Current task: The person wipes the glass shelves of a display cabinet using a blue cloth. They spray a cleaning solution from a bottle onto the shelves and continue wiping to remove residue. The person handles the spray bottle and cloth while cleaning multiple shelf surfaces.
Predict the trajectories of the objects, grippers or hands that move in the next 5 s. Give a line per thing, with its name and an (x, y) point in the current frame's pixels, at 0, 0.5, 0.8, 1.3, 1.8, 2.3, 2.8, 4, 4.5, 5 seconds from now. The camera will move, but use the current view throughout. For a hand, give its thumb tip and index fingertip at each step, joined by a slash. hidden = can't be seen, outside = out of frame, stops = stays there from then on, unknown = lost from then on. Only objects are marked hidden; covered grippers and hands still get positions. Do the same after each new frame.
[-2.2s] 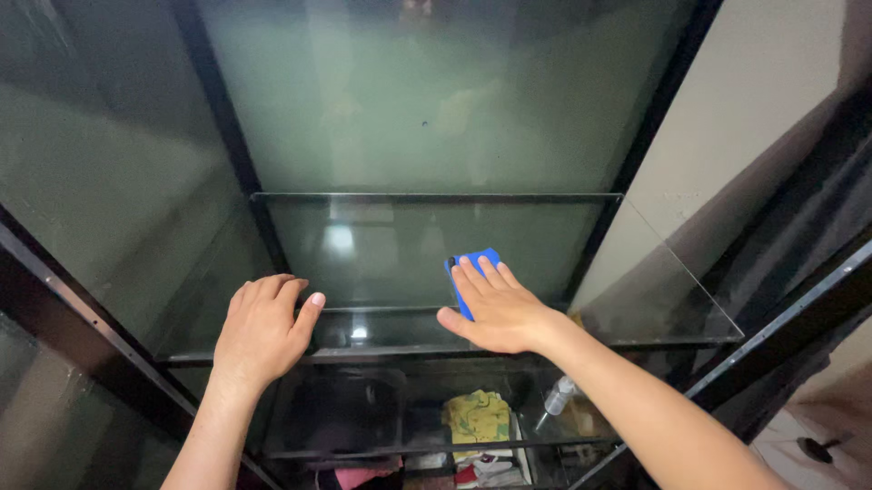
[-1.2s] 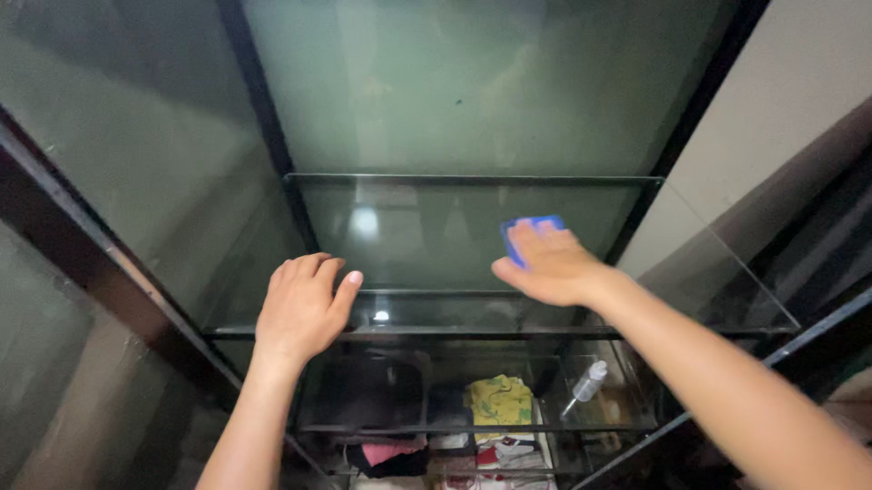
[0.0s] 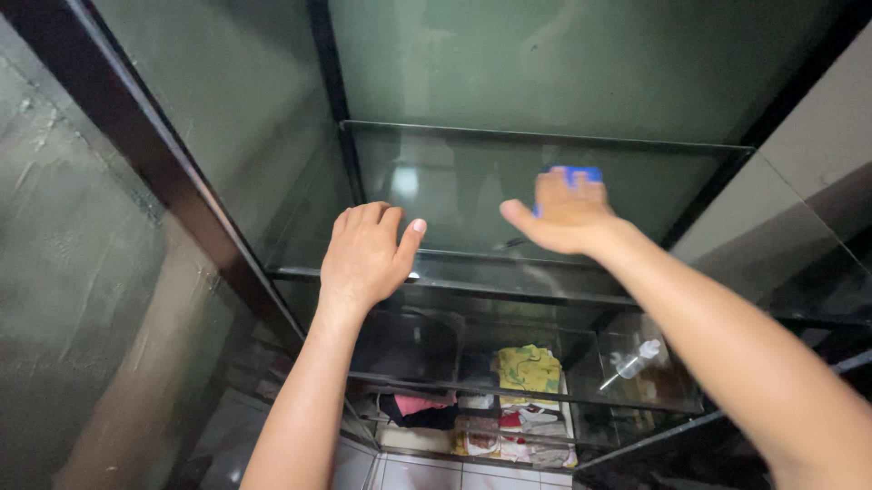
blue rectangular cleaning pad: (572, 188) (591, 187) (584, 183) (505, 213) (513, 219) (610, 271) (805, 293) (694, 220) (755, 219) (749, 206)
left hand: (419, 225)/(398, 213) (415, 225)/(397, 217) (417, 224)/(397, 213) (411, 221)/(401, 211) (415, 220)/(405, 218) (412, 221)/(401, 218) (419, 229)/(403, 209) (607, 265)/(572, 233) (572, 226)/(540, 190) (552, 226)/(513, 194)
right hand: (510, 214)/(551, 183) (551, 206)/(574, 179) (532, 205)/(562, 181) (486, 249)/(489, 210) (468, 258)/(492, 211) (566, 309)/(588, 254) (749, 287)/(776, 268) (649, 236)/(665, 210) (696, 224)/(715, 202) (709, 211)/(725, 187)

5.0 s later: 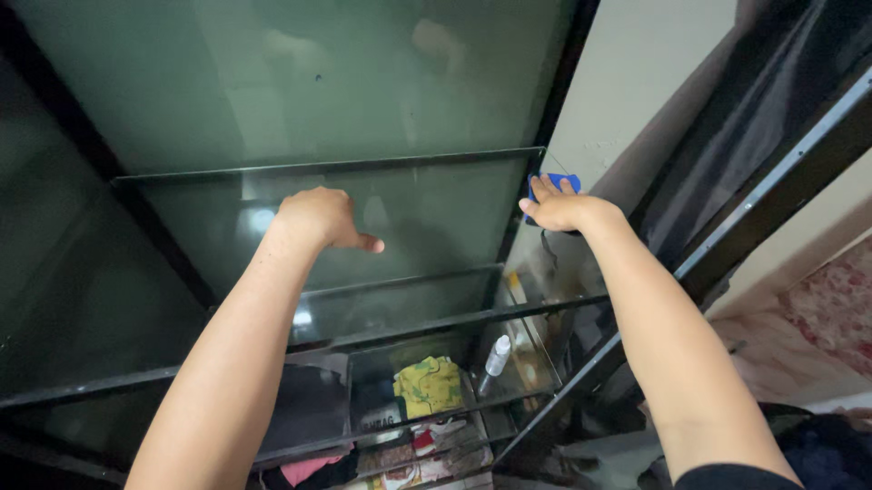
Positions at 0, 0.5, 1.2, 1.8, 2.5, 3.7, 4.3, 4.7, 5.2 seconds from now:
blue rectangular cleaning pad: (552, 192) (533, 193) (547, 192) (436, 171) (515, 165) (518, 178) (511, 199) (541, 198) (451, 246)
left hand: (378, 254)/(337, 230) (374, 256)/(325, 242) (374, 258)/(322, 244) (372, 257)/(327, 237) (374, 255)/(333, 226) (377, 253)/(332, 234) (378, 255)/(338, 228) (378, 248)/(339, 223) (365, 291)/(327, 231)
right hand: (523, 203)/(533, 179) (514, 210)/(512, 182) (534, 196)/(532, 174) (444, 195)/(420, 173) (499, 179)/(492, 151) (505, 204)/(502, 168) (523, 229)/(491, 192) (535, 230)/(519, 189) (480, 282)/(436, 246)

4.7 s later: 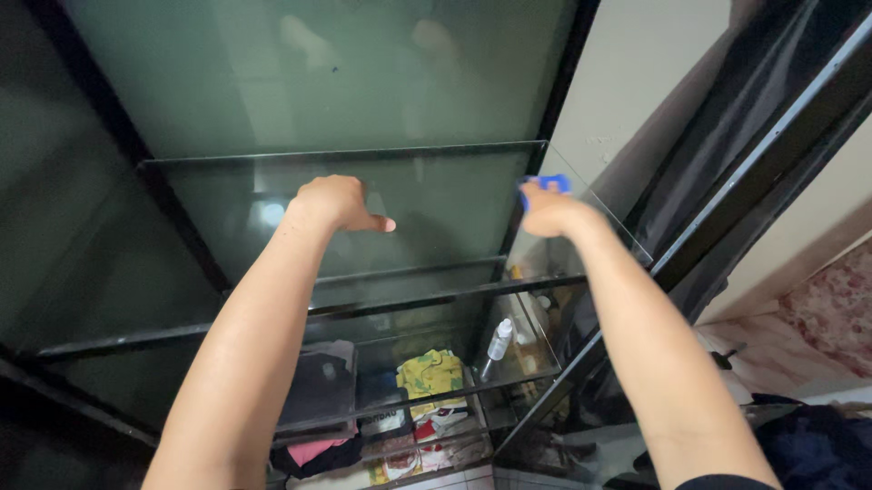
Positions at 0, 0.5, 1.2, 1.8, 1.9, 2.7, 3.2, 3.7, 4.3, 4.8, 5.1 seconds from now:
blue rectangular cleaning pad: (545, 191) (458, 231) (567, 232) (519, 241) (564, 234) (422, 250) (506, 241) (343, 227) (536, 190) (353, 206) (480, 173)
left hand: (389, 231)/(352, 207) (376, 269)/(342, 213) (382, 276)/(346, 220) (363, 298)/(328, 232) (361, 298)/(325, 233) (300, 324)/(260, 258) (299, 331)/(261, 262) (293, 326)/(260, 256) (285, 320)/(258, 246) (307, 267)/(269, 237) (305, 266)/(264, 227)
right hand: (538, 221)/(524, 182) (484, 266)/(444, 231) (543, 268)/(553, 226) (537, 269)/(502, 236) (573, 261)/(543, 226) (414, 292)/(410, 268) (501, 267)/(489, 233) (335, 262)/(323, 241) (533, 201)/(527, 177) (349, 237)/(331, 212) (473, 200)/(472, 194)

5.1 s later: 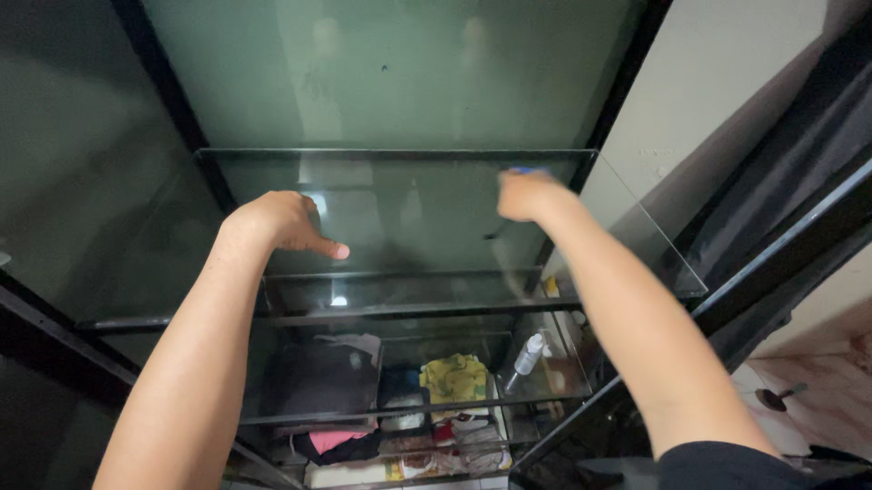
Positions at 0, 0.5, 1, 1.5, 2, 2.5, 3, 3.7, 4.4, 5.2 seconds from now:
blue rectangular cleaning pad: (525, 180) (431, 192) (577, 169) (379, 187) (583, 169) (385, 168) (563, 158) (442, 176) (409, 164) (598, 164)
left hand: (344, 263)/(307, 220) (336, 264)/(313, 209) (326, 248)/(309, 208) (326, 242)/(312, 192) (327, 240)/(313, 189) (325, 242)/(305, 208) (326, 244)/(304, 197) (323, 241)/(306, 196) (329, 239)/(308, 193) (326, 238)/(310, 186)
right hand: (516, 208)/(514, 201) (421, 223)/(413, 212) (566, 190)/(562, 170) (384, 220)/(359, 197) (574, 182)/(569, 169) (394, 195)/(366, 172) (565, 177)/(547, 156) (445, 195)/(426, 171) (398, 190)/(395, 168) (575, 182)/(571, 173)

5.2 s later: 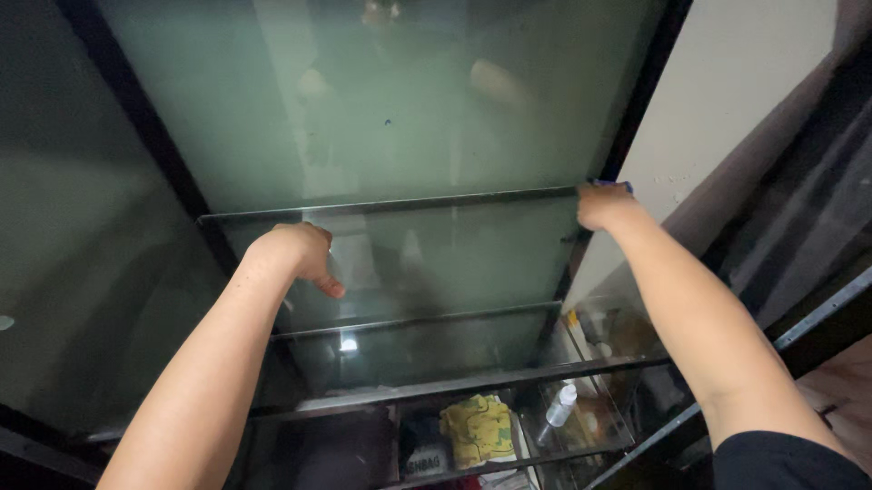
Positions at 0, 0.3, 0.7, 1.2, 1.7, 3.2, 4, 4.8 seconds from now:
blue rectangular cleaning pad: (609, 192) (427, 234) (581, 214) (479, 240) (416, 277) (173, 353) (215, 284) (304, 264)
left hand: (338, 300)/(318, 246) (334, 299)/(315, 250) (341, 296)/(316, 248) (344, 291)/(326, 248) (437, 282)/(398, 263) (211, 365)/(177, 338) (256, 291)/(221, 276) (345, 278)/(304, 256)
right hand: (587, 212)/(582, 203) (427, 273)/(412, 255) (575, 241)/(560, 211) (452, 268)/(451, 247) (495, 274)/(489, 241) (495, 293)/(501, 264) stops

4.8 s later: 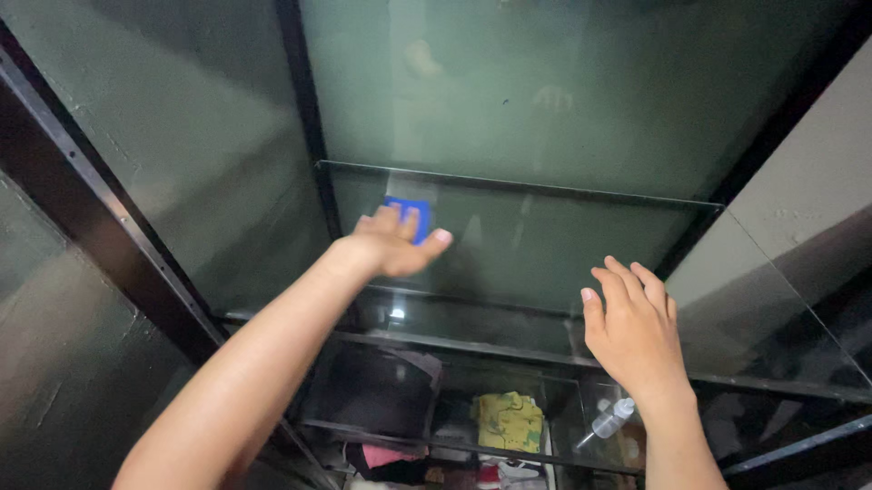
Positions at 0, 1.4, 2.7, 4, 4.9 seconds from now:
blue rectangular cleaning pad: (407, 219) (371, 160) (457, 186) (478, 204) (434, 239)
left hand: (443, 241)/(406, 212) (427, 175)/(377, 153) (504, 218)/(464, 178) (510, 237)/(478, 197) (472, 268)/(428, 226)
right hand: (589, 295)/(599, 271) (538, 297)/(547, 273) stops

